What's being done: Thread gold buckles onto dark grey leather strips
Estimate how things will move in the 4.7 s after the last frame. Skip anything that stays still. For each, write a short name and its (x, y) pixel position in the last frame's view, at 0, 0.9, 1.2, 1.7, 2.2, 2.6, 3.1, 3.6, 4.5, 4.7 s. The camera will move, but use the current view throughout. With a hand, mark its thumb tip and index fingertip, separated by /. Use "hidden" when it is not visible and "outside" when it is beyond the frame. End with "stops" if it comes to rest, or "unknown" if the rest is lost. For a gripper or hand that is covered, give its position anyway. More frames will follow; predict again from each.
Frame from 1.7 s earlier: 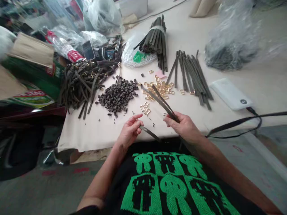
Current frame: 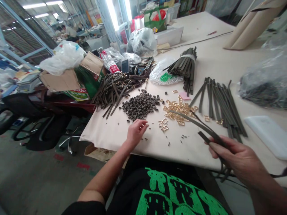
dark grey leather strip: (209, 142) (176, 139) (172, 141) (171, 147) (171, 149) (177, 146) (221, 146) (199, 141) (179, 135) (179, 135)
small bunch of dark grey leather strips: (216, 137) (186, 139) (183, 142) (180, 147) (180, 150) (186, 148) (229, 143) (206, 141) (187, 138) (186, 138)
gold buckle: hidden hidden hidden hidden hidden hidden (166, 127) (168, 127) (174, 140) (174, 142)
left hand: (148, 126)/(149, 124) (169, 139)/(163, 134) (170, 144)/(165, 138) (173, 150)/(171, 148) (173, 151)/(173, 151) (169, 144)/(167, 145) (164, 131)/(164, 129) (168, 127)/(166, 126) (172, 143)/(170, 137) (172, 146)/(174, 144)
right hand: (205, 142)/(206, 145) (178, 141)/(183, 150) (177, 144)/(183, 153) (174, 148)/(179, 157) (172, 151)/(172, 152) (184, 151)/(185, 158) (220, 145)/(218, 151) (200, 140)/(193, 144) (178, 137)/(179, 143) (177, 138)/(179, 145)

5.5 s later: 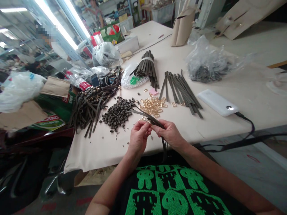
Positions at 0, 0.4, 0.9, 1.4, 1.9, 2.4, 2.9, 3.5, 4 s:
dark grey leather strip: (153, 124) (158, 121) (160, 124) (161, 121) (155, 126) (159, 125) (156, 130) (153, 134) (151, 135)
small bunch of dark grey leather strips: (159, 124) (163, 121) (166, 123) (168, 122) (160, 126) (164, 125) (159, 129) (158, 133) (154, 133)
gold buckle: (149, 122) (153, 123) hidden hidden hidden (160, 126) (155, 134) (152, 135) (151, 138)
left hand: (149, 124)/(145, 126) (153, 125)/(150, 125) (156, 132)/(160, 129) (146, 117)/(144, 117) (150, 121)/(150, 121) (157, 129)/(156, 128) (155, 132)/(150, 128) (150, 132)/(148, 133) (151, 136)/(148, 137)
right hand: (151, 125)/(153, 129) (155, 124)/(158, 127) (160, 128)/(159, 130) (163, 125)/(161, 131) (156, 129)/(154, 135) (159, 128)/(158, 133) (157, 133)/(157, 139) (155, 138)/(153, 143) (151, 137)/(151, 143)

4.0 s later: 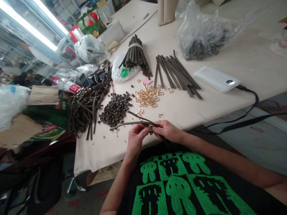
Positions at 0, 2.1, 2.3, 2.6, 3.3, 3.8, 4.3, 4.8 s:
dark grey leather strip: (150, 127) hidden (144, 134) (145, 134) (138, 126) (149, 109) (155, 107) (151, 102)
small bunch of dark grey leather strips: (152, 124) hidden (148, 130) (149, 128) (138, 115) (145, 126) (150, 121) (154, 118)
small dark keeper loop: hidden hidden hidden hidden (137, 121) (140, 118) (144, 117) (145, 117)
gold buckle: (151, 130) hidden (146, 137) (145, 135) (137, 127) (142, 126) (147, 125) (148, 124)

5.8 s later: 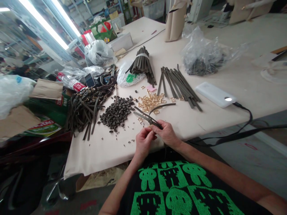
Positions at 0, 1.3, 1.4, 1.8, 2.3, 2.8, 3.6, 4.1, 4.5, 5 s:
dark grey leather strip: (156, 107) (147, 107) (148, 106) (149, 105) (150, 105) (150, 105) (150, 107) (144, 111) stops
small bunch of dark grey leather strips: (157, 124) (162, 120) (161, 121) (163, 122) (163, 123) (159, 124) (158, 126) (161, 124) stops
small dark keeper loop: hidden hidden (126, 124) (146, 125) (147, 123) (147, 123) hidden hidden hidden hidden
left hand: (154, 131)/(154, 133) (123, 126)/(124, 125) (127, 126)/(127, 125) (145, 124)/(145, 124) (147, 122)/(145, 122) (146, 124)/(145, 123) (149, 128)/(148, 126) (150, 125)/(150, 124) (151, 125)/(150, 124) (155, 125)/(151, 122)
right hand: (150, 126)/(154, 129) (152, 124)/(153, 127) (152, 124)/(153, 128) (152, 125)/(154, 128) (153, 126)/(155, 130) (151, 127)/(151, 129) (151, 129)/(152, 132) (153, 127)/(149, 125) (154, 127)/(153, 131) (156, 127)/(157, 132)

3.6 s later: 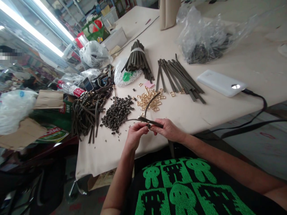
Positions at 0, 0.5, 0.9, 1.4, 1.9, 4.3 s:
dark grey leather strip: (148, 106) (142, 111) (143, 111) (141, 112) (138, 116) hidden
small bunch of dark grey leather strips: (158, 124) (161, 122) (159, 123) (159, 123) (158, 123) (173, 115)
left hand: (148, 127)/(147, 126) (149, 124)/(149, 124) (150, 124)/(150, 123) (154, 124)/(150, 121) (147, 122)/(147, 122) (92, 100)/(86, 99)
right hand: (150, 128)/(152, 131) (151, 127)/(148, 124) (153, 126)/(152, 130) (155, 126)/(157, 131) (153, 126)/(154, 130) (168, 111)/(164, 112)

